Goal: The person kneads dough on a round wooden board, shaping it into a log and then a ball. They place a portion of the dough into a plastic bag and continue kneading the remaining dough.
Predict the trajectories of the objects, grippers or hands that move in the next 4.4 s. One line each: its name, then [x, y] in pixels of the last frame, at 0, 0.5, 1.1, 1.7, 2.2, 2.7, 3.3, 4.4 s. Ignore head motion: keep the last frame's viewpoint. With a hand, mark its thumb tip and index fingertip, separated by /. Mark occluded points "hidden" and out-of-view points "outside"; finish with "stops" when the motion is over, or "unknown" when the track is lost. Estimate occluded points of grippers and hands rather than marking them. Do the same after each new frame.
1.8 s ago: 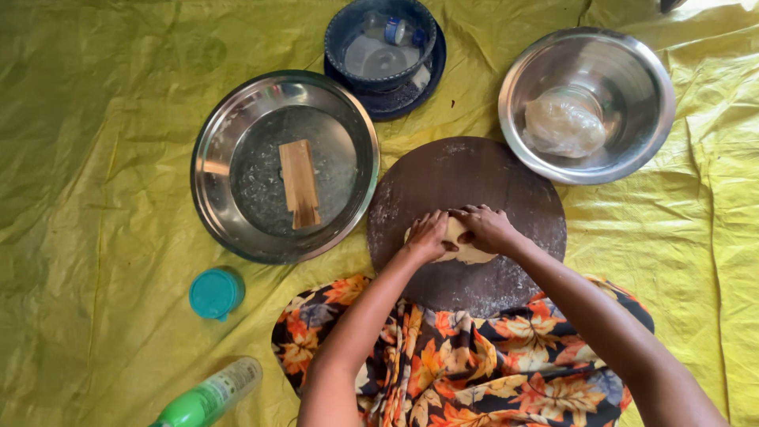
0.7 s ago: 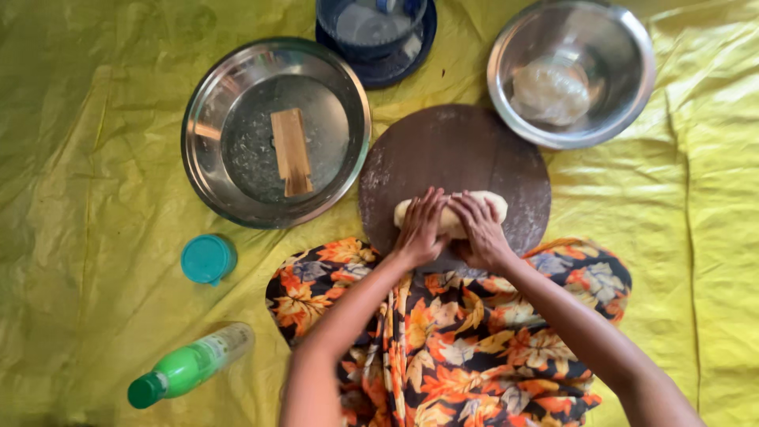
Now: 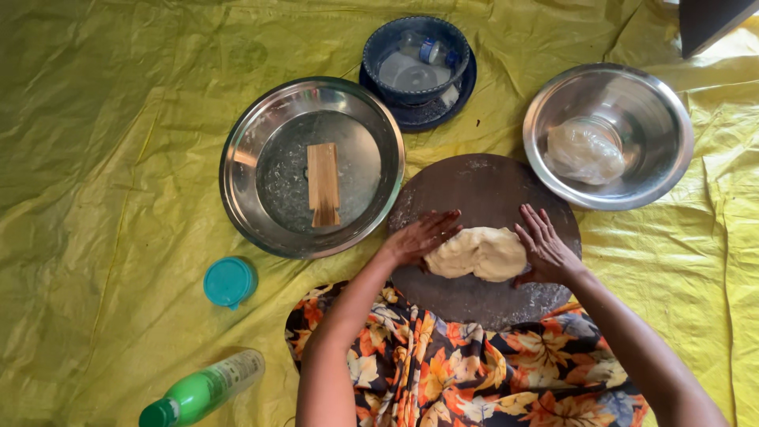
pale lump of dough: [477, 253] [477, 238] [477, 226] [479, 228] [483, 222] [472, 225] [475, 241] [473, 269]
left hand: [424, 265]/[454, 224] [473, 270]/[472, 202] [472, 214]/[464, 186] [472, 233]/[445, 209] [516, 256]/[483, 205] [506, 208]/[466, 182] [501, 239]/[486, 213] [467, 271]/[464, 231]
right hand: [515, 288]/[516, 224] [476, 263]/[480, 195] [471, 213]/[482, 188] [461, 284]/[498, 222] [471, 238]/[476, 207] [467, 214]/[472, 184] [476, 238]/[482, 210] [477, 274]/[474, 235]

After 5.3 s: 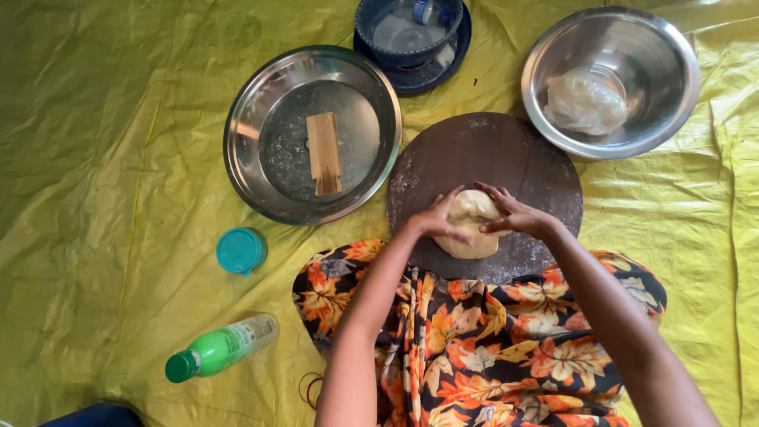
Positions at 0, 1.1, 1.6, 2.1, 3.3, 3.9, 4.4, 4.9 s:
pale lump of dough: [468, 224] [476, 237] [549, 88] [461, 213] [477, 184] [477, 208] [472, 206] [470, 203]
left hand: [469, 239]/[461, 188] [452, 222]/[474, 198] [574, 145]/[614, 92] [456, 224]/[463, 177] [457, 157]/[455, 154] [466, 212]/[454, 179] [460, 215]/[465, 164] [455, 181]/[459, 172]
right hand: [475, 235]/[472, 184] [490, 241]/[492, 207] [542, 156]/[604, 108] [484, 223]/[503, 175] [485, 168]/[485, 145] [479, 205]/[487, 182] [474, 220]/[465, 170] [478, 186]/[472, 161]

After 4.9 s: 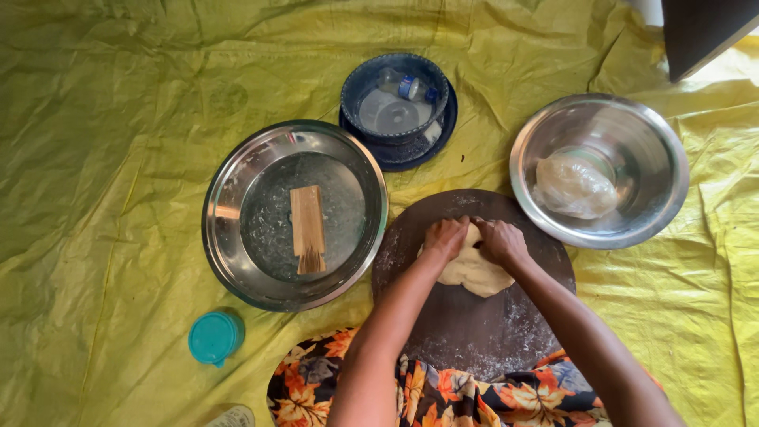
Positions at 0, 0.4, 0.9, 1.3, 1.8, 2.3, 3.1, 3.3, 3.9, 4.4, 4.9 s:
pale lump of dough: [471, 261] [478, 268] [474, 282] [470, 260] [469, 251] [478, 293] [484, 265] [478, 255] [488, 256] [489, 249] [490, 273]
left hand: [455, 237]/[458, 228] [466, 251]/[472, 237] [464, 285]/[468, 262] [453, 256]/[456, 229] [452, 238]/[455, 224] [457, 292]/[467, 272] [461, 314]/[470, 281] [447, 315]/[439, 278] [424, 283]/[423, 272] stops
right hand: [480, 244]/[472, 218] [496, 264]/[487, 244] [481, 307]/[476, 268] [469, 274]/[475, 227] [480, 254]/[483, 224] [502, 322]/[493, 291] [516, 301]/[494, 280] [502, 303]/[495, 270] [428, 276]/[430, 226] [429, 232]/[443, 224] [457, 314]/[444, 281]

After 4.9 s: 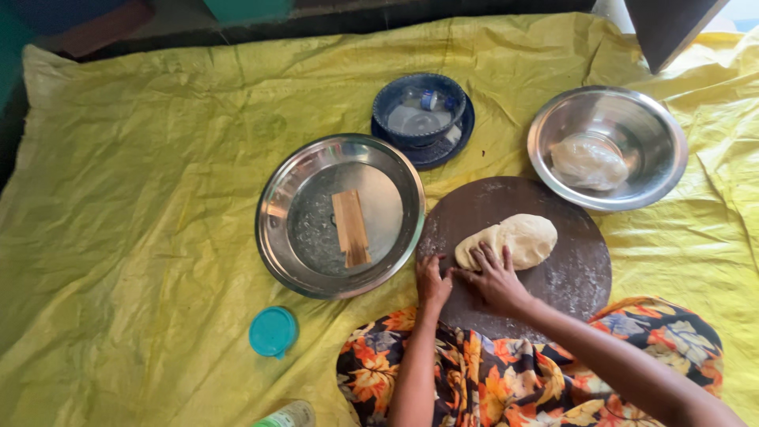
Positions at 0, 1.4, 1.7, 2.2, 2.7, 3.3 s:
pale lump of dough: [508, 244] [502, 247] [502, 276] [491, 265] [496, 258] [499, 263]
left hand: [449, 268]/[443, 255] [444, 270]/[447, 265] [447, 263]/[443, 257] [490, 254]/[475, 244] [499, 260]/[475, 246] [488, 253]/[471, 238]
right hand: [483, 287]/[467, 258] [472, 282]/[488, 248] [504, 290]/[507, 285] [505, 242]/[521, 230] [496, 206]/[507, 211] [515, 259]/[532, 249]

